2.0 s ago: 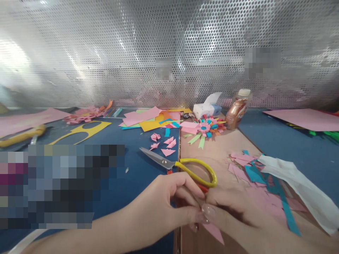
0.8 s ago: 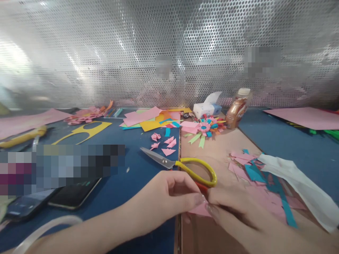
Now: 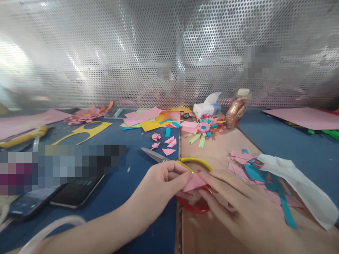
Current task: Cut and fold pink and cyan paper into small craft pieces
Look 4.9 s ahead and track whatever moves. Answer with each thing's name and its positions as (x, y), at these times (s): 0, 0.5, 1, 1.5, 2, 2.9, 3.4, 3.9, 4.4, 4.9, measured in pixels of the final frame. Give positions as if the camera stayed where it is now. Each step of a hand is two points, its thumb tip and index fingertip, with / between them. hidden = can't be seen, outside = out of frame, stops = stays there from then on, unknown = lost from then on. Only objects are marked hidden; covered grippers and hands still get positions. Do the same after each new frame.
small folded pink paper: (195, 183) (200, 191) (198, 182) (196, 185) (195, 187) (193, 188) (192, 187) (192, 188) (195, 186) (195, 190)
left hand: (195, 172)/(194, 179) (202, 183)/(200, 186) (198, 173)/(197, 179) (200, 177)/(198, 180) (199, 179)/(199, 180) (195, 177)/(196, 180) (194, 174)/(193, 182) (193, 175)/(192, 181) (195, 176)/(196, 181) (196, 178)/(198, 186)
right hand: (215, 191)/(202, 186) (208, 187)/(215, 203) (209, 182)/(201, 177) (213, 187)/(205, 188) (213, 187)/(203, 188) (206, 197)/(196, 191) (206, 198)/(196, 193) (204, 199)/(194, 193) (204, 177)/(208, 190) (198, 187)/(202, 203)

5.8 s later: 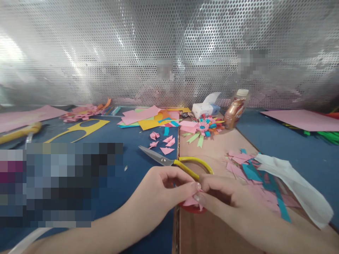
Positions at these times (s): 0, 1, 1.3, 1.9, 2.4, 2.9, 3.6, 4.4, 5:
small folded pink paper: (194, 200) (197, 182) (197, 191) (201, 192) (200, 192) (200, 193) (204, 200) (206, 206) (205, 208)
left hand: (198, 184)/(198, 194) (199, 180)/(199, 182) (194, 187)/(198, 187) (199, 191)/(198, 187) (199, 185)/(199, 188) (201, 187)/(198, 188) (200, 194)/(204, 195) (207, 198)/(202, 189) (211, 213)/(200, 194)
right hand: (196, 191)/(202, 209) (198, 182)/(200, 193) (198, 185)/(204, 199) (202, 189)/(208, 204) (203, 188)/(208, 204) (206, 188)/(206, 202) (208, 192)/(211, 207) (212, 196)/(212, 209) (211, 197)/(210, 213)

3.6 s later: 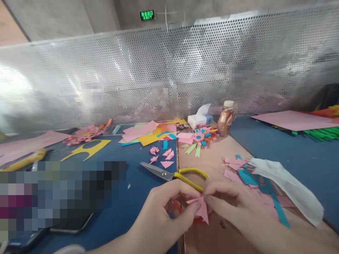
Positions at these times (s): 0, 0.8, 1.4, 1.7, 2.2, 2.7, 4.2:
small folded pink paper: (201, 207) (204, 213) (204, 216) stops
left hand: (197, 202)/(201, 203) (202, 205)/(198, 197) (207, 219)/(198, 203) (207, 221)/(198, 203) (210, 223)/(197, 203) (210, 222)/(196, 204) (207, 212)/(199, 203)
right hand: (205, 199)/(208, 214) (210, 204)/(210, 216) (209, 205)/(209, 220) (209, 208)/(209, 224) (209, 211)/(212, 227) (205, 204)/(213, 225) (207, 203)/(208, 218)

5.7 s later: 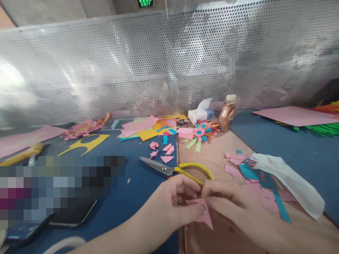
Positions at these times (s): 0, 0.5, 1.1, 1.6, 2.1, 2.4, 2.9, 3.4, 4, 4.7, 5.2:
small folded pink paper: (203, 212) (202, 213) (202, 213) (200, 209) (198, 208) (198, 207) (201, 207) (201, 213) (201, 197) (179, 176) (172, 183)
left hand: (209, 209)/(203, 195) (207, 214)/(202, 195) (207, 212)/(201, 193) (203, 201)/(201, 189) (202, 201)/(199, 188) (202, 200)/(200, 187) (203, 203)/(201, 188) (204, 208)/(195, 186) (202, 192)/(193, 172) (185, 184)/(181, 151) (175, 193)/(179, 181)
right hand: (207, 197)/(212, 214) (201, 194)/(211, 213) (204, 196)/(210, 214) (203, 193)/(209, 211) (201, 191)/(211, 210) (201, 191)/(209, 211) (204, 194)/(207, 209) (204, 198)/(213, 215) (202, 188)/(208, 205) (178, 190)/(180, 194) (184, 186)/(176, 188)

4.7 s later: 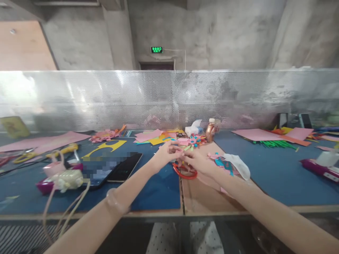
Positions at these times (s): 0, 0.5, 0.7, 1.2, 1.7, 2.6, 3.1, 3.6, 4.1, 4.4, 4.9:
small folded pink paper: (180, 152) (176, 157) (173, 158) (175, 160) (173, 157) (174, 156) (174, 154) (172, 155) (174, 157) stops
left hand: (182, 153)/(181, 143) (178, 158)/(180, 157) (177, 161)/(177, 161) (176, 159)/(178, 161) (174, 157)/(176, 158) (175, 157)/(177, 156) (174, 155)/(176, 156) (171, 153)/(174, 153) (175, 157)/(177, 158) (176, 159)/(179, 160) (177, 162)/(176, 161)
right hand: (180, 156)/(180, 163) (182, 158)/(178, 161) (180, 156)/(177, 155) (176, 159)/(177, 159) (174, 159)/(176, 157) (177, 157)/(177, 156) (178, 156)/(177, 155) (177, 160)/(173, 154) (183, 154)/(180, 152) (179, 158)/(178, 157) (178, 158)/(178, 160)

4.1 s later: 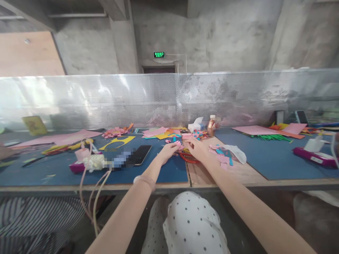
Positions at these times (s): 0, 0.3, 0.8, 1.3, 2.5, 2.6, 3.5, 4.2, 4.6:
right hand: (188, 143)/(186, 142) (185, 146)/(183, 146) (183, 146)/(183, 148) (183, 147)/(183, 149) (183, 145)/(184, 148) (182, 146)/(183, 149) (184, 150)/(179, 146) (182, 145)/(182, 145) (183, 146)/(183, 146)

